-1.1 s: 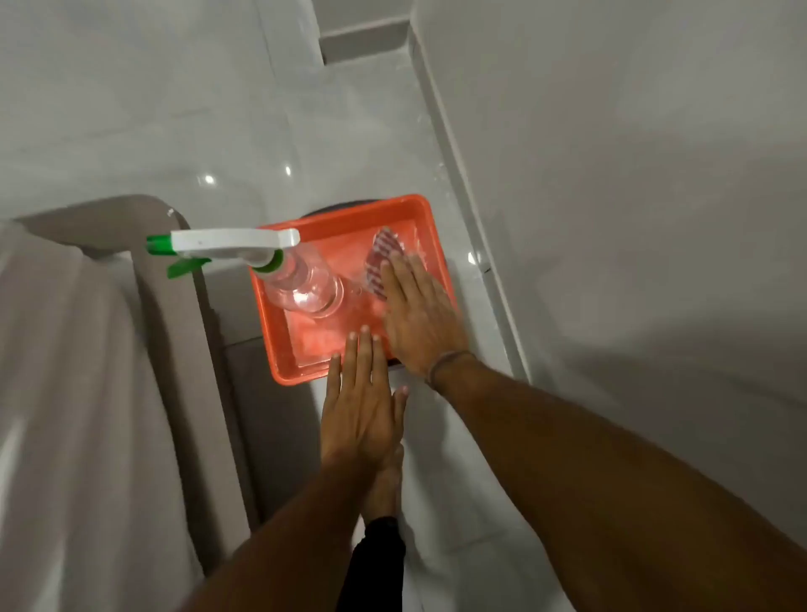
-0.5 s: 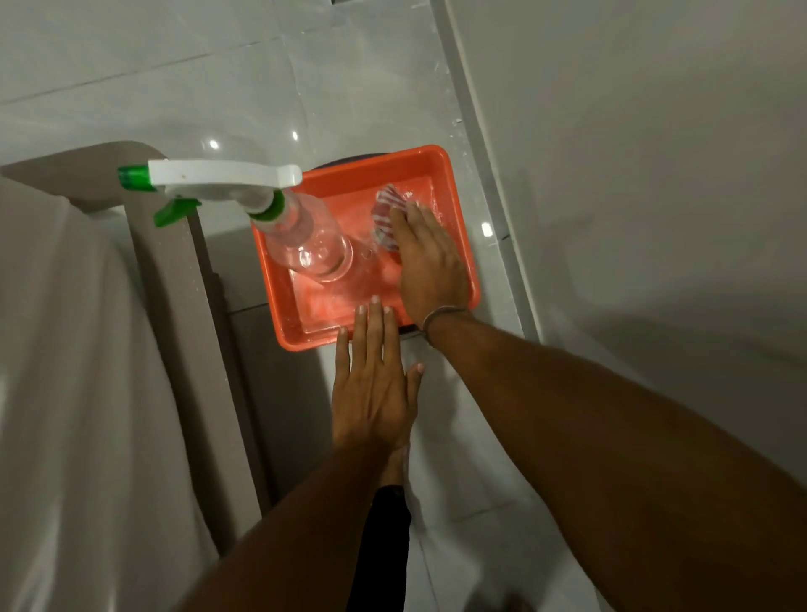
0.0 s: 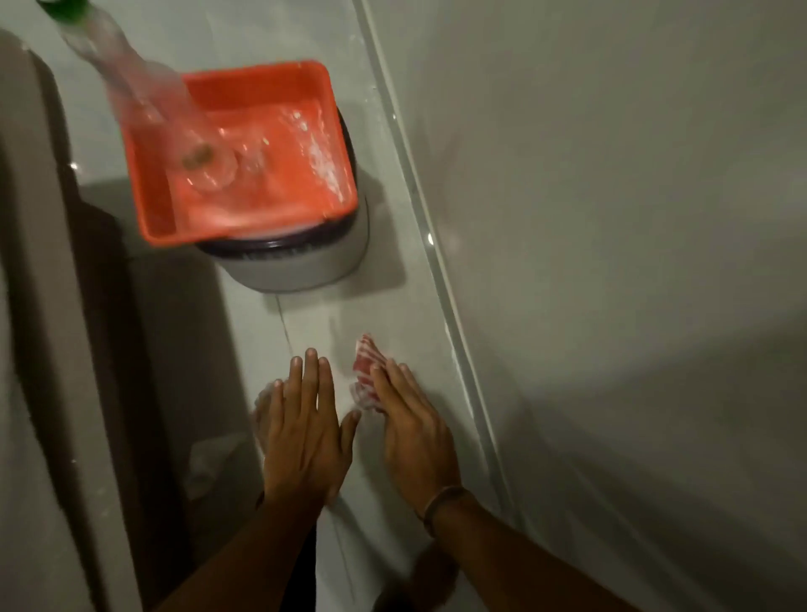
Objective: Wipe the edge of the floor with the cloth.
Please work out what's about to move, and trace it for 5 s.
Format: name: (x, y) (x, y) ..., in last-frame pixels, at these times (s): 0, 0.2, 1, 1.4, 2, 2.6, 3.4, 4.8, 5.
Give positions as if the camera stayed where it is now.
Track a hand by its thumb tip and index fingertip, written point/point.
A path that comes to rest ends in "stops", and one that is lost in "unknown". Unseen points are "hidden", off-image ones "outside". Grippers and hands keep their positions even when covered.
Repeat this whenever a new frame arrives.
red and white striped cloth: (368, 374) (400, 396) (429, 311) (440, 315) (477, 440) (462, 392) (449, 343) (443, 317) (436, 299)
left hand: (361, 408)/(323, 361) (380, 424)/(349, 383) (379, 404)/(351, 366) stops
right hand: (390, 410)/(386, 365) (421, 421)/(406, 381) (426, 335)/(422, 312) (431, 341)/(433, 319) (464, 475)/(469, 451) (445, 409)/(450, 385) (431, 371)/(442, 350) (423, 334)/(427, 315) (427, 322)/(422, 301)

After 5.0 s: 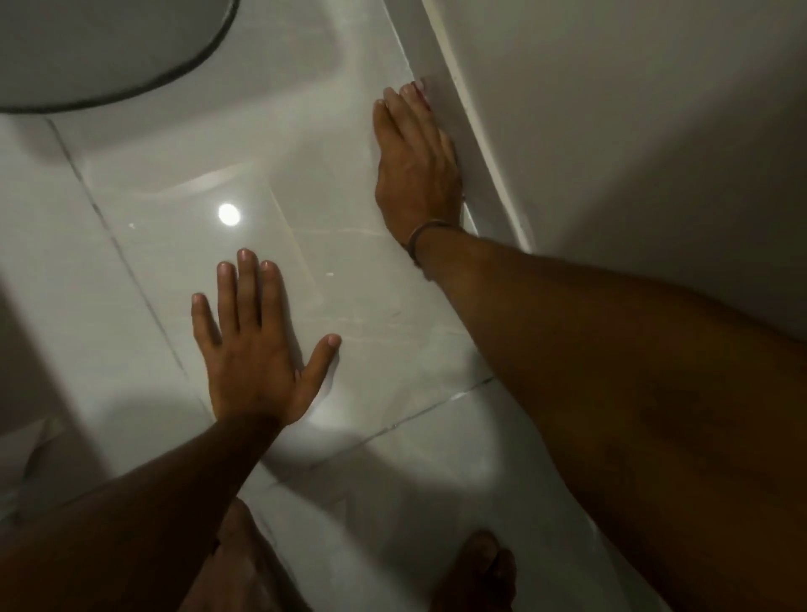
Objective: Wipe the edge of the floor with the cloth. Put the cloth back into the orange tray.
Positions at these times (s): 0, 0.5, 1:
left hand: (331, 331)/(258, 261) (327, 380)/(252, 267) unknown
right hand: (405, 148)/(388, 105) (450, 283)/(410, 232) unknown

